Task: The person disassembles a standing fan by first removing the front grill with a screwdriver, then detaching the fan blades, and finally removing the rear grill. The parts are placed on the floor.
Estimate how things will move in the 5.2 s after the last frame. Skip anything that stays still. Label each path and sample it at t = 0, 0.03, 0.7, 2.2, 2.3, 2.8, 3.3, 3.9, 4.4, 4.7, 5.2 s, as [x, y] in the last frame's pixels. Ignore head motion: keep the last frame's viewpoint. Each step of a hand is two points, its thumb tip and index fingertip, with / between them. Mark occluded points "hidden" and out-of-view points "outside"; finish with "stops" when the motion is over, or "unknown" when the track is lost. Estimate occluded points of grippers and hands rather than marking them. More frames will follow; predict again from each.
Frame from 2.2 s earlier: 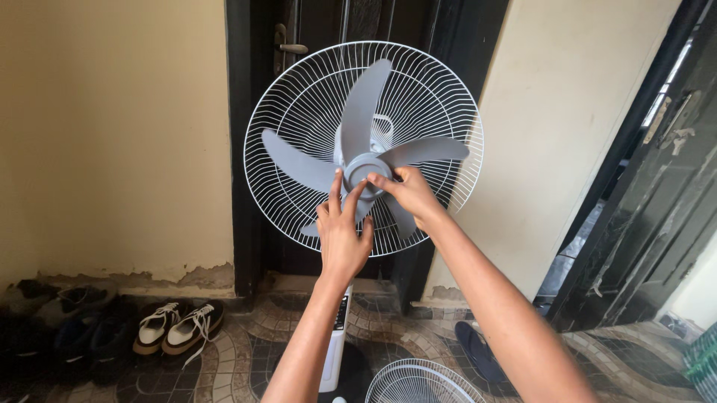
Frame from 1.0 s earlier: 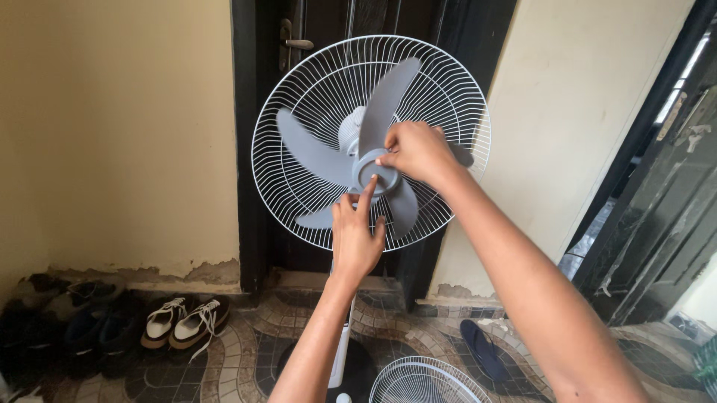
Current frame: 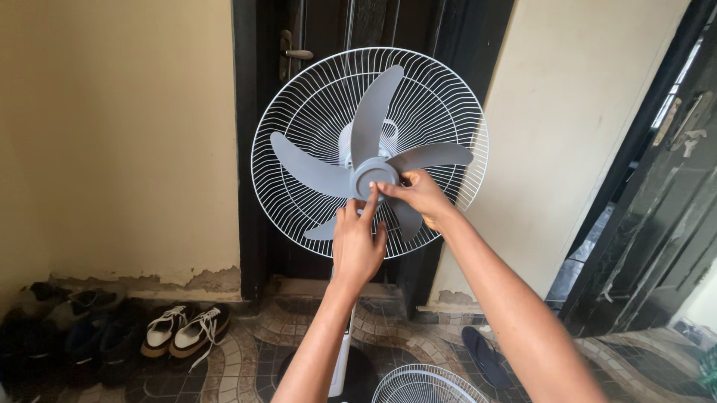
grey five-blade fan propeller: [374, 181] [374, 182] [377, 182] [418, 285] [421, 293] [459, 340] [463, 372] outside outside [423, 395] [423, 395]
left hand: [381, 227]/[372, 184] [381, 227]/[372, 184] [370, 218]/[369, 186] [377, 292]/[388, 283] [378, 306]/[389, 296] [406, 371]/[410, 359] outside/[419, 382] [416, 394]/[418, 375] [418, 389]/[421, 370] [429, 385]/[433, 368] [422, 291]/[432, 280]
right hand: [380, 186]/[378, 178] [380, 186]/[377, 179] [383, 189]/[377, 186] [423, 284]/[416, 280] [424, 293]/[420, 292] [468, 345]/[462, 340] outside/[472, 402] outside outside [441, 391]/[445, 380] [408, 294]/[403, 277]

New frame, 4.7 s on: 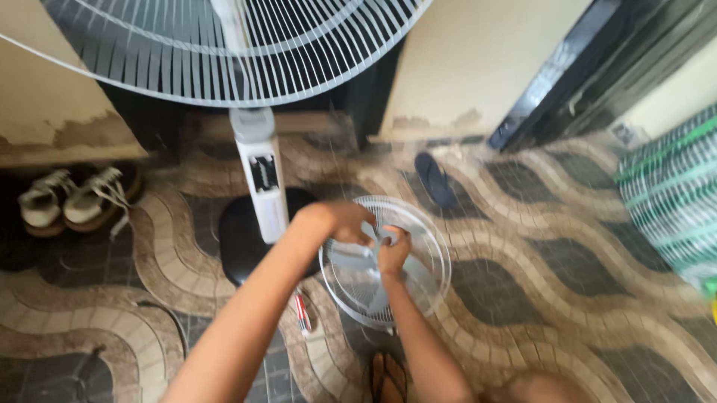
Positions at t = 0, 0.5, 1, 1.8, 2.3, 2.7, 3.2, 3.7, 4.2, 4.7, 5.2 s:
left hand: [367, 247]/[373, 225] [338, 150]/[357, 128] [185, 13]/[210, 8] outside outside [10, 39]/outside [11, 46]/outside [11, 32]/outside [17, 26]/outside [19, 27]/outside [13, 26]/outside
right hand: [385, 237]/[389, 227] [328, 150]/[318, 124] [304, 44]/[278, 31] outside outside outside outside outside outside outside outside

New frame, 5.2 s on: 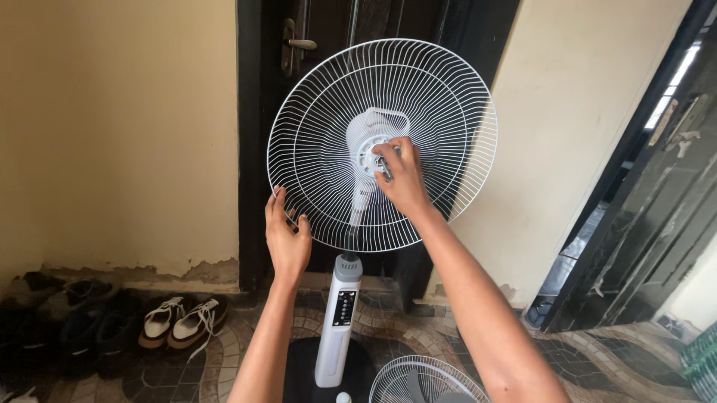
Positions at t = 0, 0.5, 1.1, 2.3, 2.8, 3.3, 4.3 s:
right hand: [378, 177]/[378, 152] [367, 159]/[396, 158] [365, 157]/[392, 149] [363, 165]/[387, 148] [377, 175]/[380, 147] [364, 155]/[391, 160] [369, 170]/[399, 151]

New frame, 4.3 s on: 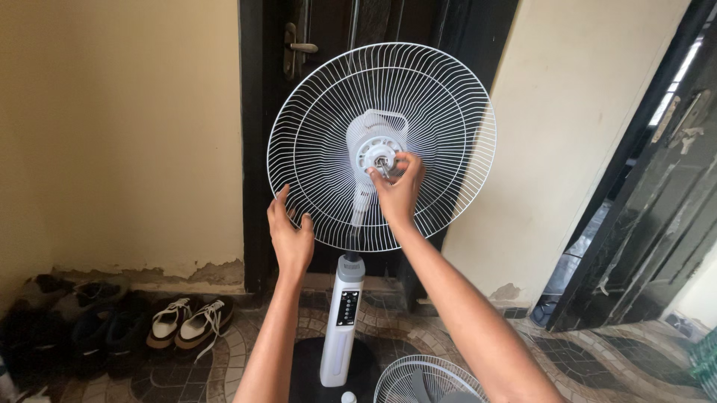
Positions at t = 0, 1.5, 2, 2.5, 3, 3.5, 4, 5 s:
left hand: [304, 216]/[284, 185] [304, 216]/[288, 190] [303, 216]/[287, 190] [307, 216]/[290, 191] [304, 218]/[290, 193] [304, 217]/[290, 193] [304, 217]/[293, 194] [306, 217]/[298, 195]
right hand: [372, 170]/[401, 151] [370, 163]/[395, 161] [367, 155]/[393, 156] [376, 177]/[382, 151] [370, 155]/[393, 161] [367, 159]/[395, 155] [367, 171]/[377, 149] [367, 157]/[394, 154]

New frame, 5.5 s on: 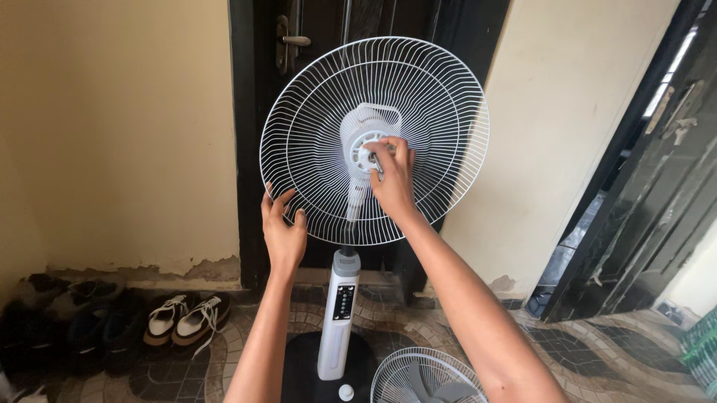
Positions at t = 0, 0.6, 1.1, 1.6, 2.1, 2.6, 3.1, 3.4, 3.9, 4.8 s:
left hand: [299, 212]/[291, 190] [298, 211]/[290, 190] [299, 212]/[291, 190] [298, 212]/[289, 191] [299, 211]/[290, 190] [297, 213]/[288, 191] [295, 211]/[279, 185] [293, 210]/[272, 181] stops
right hand: [370, 173]/[368, 147] [359, 155]/[388, 148] [366, 169]/[372, 148] [357, 166]/[393, 145] [359, 159]/[385, 142] [361, 167]/[389, 144] [359, 158]/[386, 144] [370, 174]/[373, 147] [362, 153]/[391, 149] [357, 166]/[389, 147]

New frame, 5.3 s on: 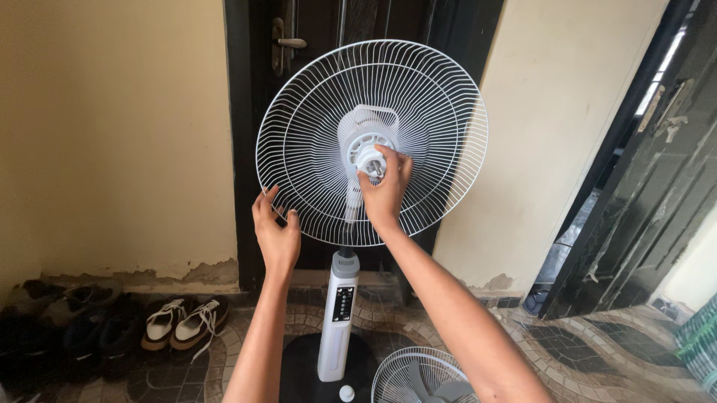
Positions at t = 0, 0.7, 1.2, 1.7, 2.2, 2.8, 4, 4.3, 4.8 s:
white plastic grill lock nut: [372, 163] [380, 209] [374, 333] [339, 393] [329, 392] [317, 395] hidden hidden hidden
left hand: [292, 214]/[275, 187] [293, 211]/[288, 194] [267, 241]/[272, 255] [310, 288]/[311, 283] [307, 293]/[310, 287] [297, 280]/[294, 278] [279, 227]/[272, 200] stops
right hand: [359, 174]/[378, 146] [368, 220]/[388, 194] [365, 342]/[380, 320] outside/[341, 380] [331, 402]/[327, 384] [316, 400]/[311, 392] [369, 167]/[359, 153] [370, 168]/[360, 158] [367, 167]/[365, 149]

